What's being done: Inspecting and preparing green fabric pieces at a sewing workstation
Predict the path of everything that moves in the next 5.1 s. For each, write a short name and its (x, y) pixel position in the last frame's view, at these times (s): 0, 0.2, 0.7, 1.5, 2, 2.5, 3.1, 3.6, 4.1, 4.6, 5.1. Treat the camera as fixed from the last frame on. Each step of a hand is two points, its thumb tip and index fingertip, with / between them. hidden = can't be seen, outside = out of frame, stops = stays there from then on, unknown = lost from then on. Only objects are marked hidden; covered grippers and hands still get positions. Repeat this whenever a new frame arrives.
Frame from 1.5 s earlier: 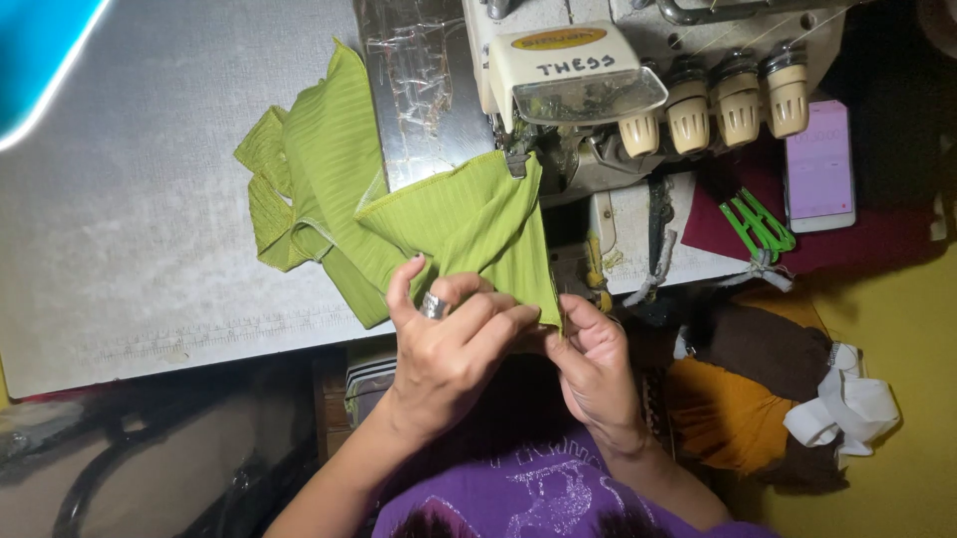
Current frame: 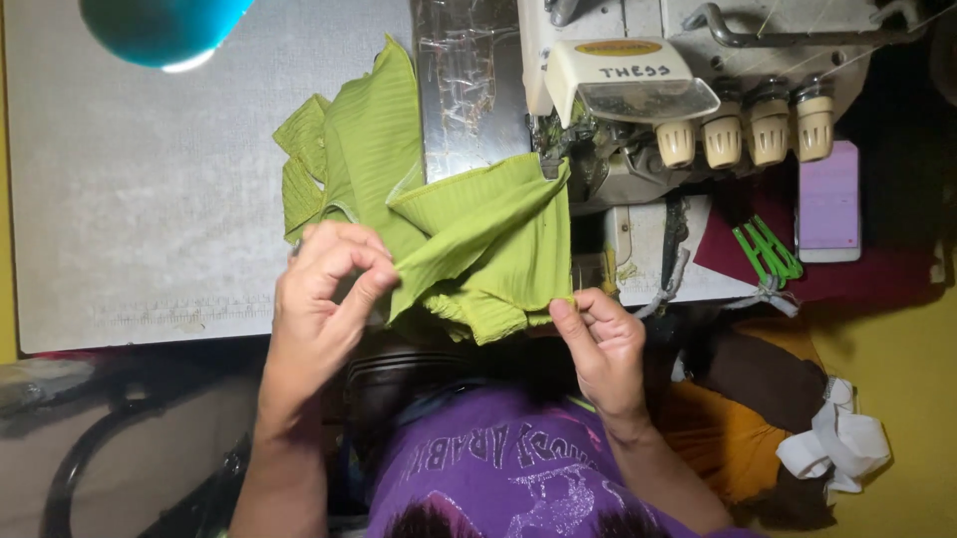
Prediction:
green ribbed garment: (426, 224) (430, 216) (438, 226) (434, 216) (429, 211) (412, 189) (398, 170) (387, 187) (414, 192) (427, 196) (423, 183)
left hand: (401, 274)/(397, 286) (535, 335)/(492, 320) (557, 327)/(558, 311) (564, 337)/(571, 313) (539, 311)/(558, 289) (525, 231)/(545, 190) (530, 180)/(521, 112) (507, 224)/(490, 172) (533, 257)/(543, 178) (556, 269)/(577, 232) (535, 264)/(561, 241)
right hand: (556, 305)/(555, 320) (558, 314)/(552, 315) (579, 304)/(561, 321) (578, 312)/(575, 331) (568, 285)/(554, 306) (559, 191)/(559, 244) (513, 292)/(513, 292) (568, 331)/(574, 288) (610, 327)/(632, 339) (618, 315)/(618, 277) (600, 321)/(601, 305)

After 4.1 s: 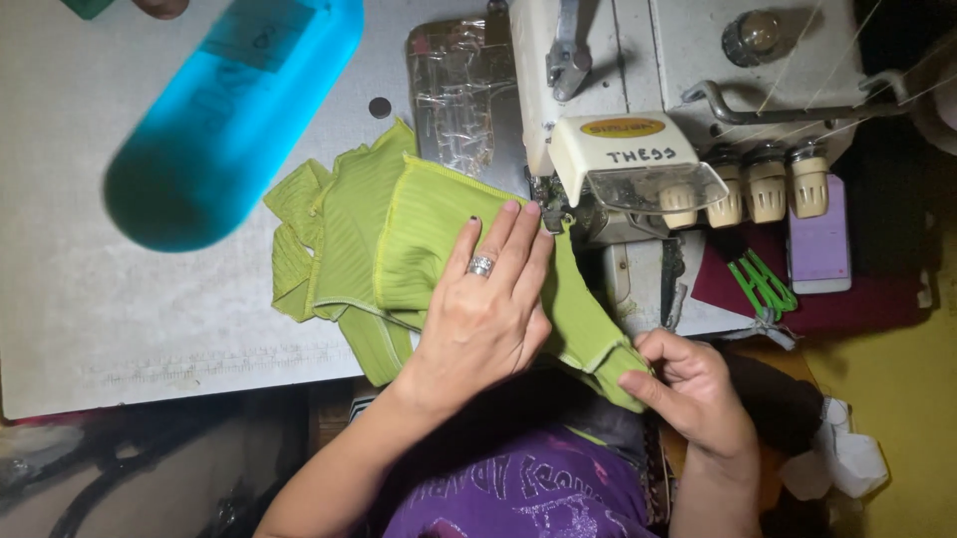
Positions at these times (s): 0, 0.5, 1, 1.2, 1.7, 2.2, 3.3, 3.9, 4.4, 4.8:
green ribbed garment: (419, 247) (433, 250) (428, 238) (418, 215) (404, 144) (419, 150) (411, 241) (394, 196) (372, 176) (355, 184)
left hand: (541, 311)/(550, 233) (565, 322)/(586, 288) (544, 319)/(570, 297) (510, 290)/(554, 282) (483, 189)/(524, 213) (493, 298)/(506, 259) (567, 534)/(563, 505) (566, 367)/(541, 289) (538, 264)/(520, 180) (518, 181)/(492, 146)
right hand: (619, 375)/(641, 387) (626, 362)/(624, 323) (609, 368)/(609, 351) (596, 361)/(600, 319) (565, 306)/(578, 268) (554, 330)/(559, 304) (562, 496)/(542, 479) (543, 448)/(571, 470) (546, 368)/(572, 392) (545, 297)/(564, 311)

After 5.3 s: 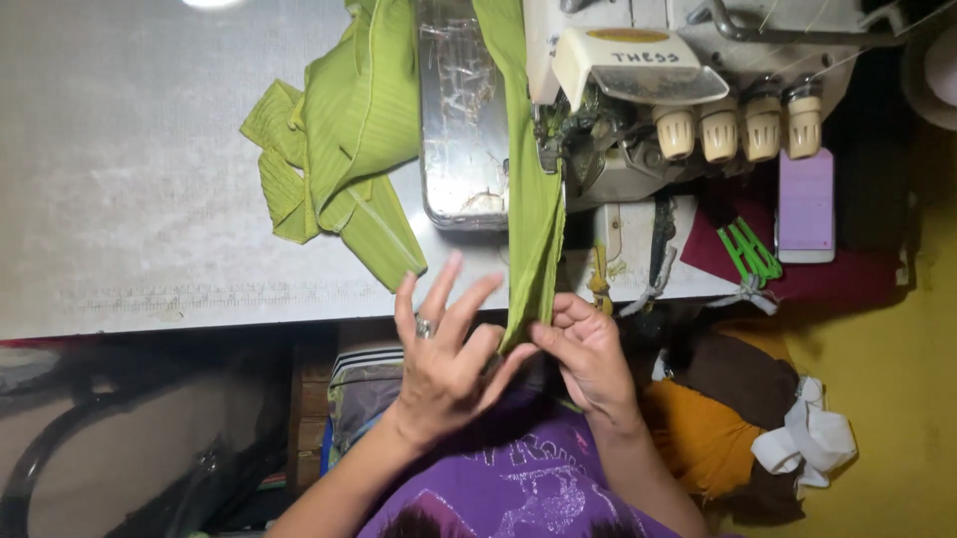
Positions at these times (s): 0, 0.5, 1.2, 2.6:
green ribbed garment: (381, 112) (389, 127) (378, 108) (319, 115)
green thread snips: (749, 251) (749, 251) (749, 251) (731, 258)
left hand: (533, 342)/(496, 344) (527, 371)/(546, 347) (542, 262)/(529, 209) (471, 75)/(416, 71)
right hand: (532, 327)/(532, 302) (556, 352)/(550, 325) (539, 293)/(555, 266) (734, 268)/(740, 248)

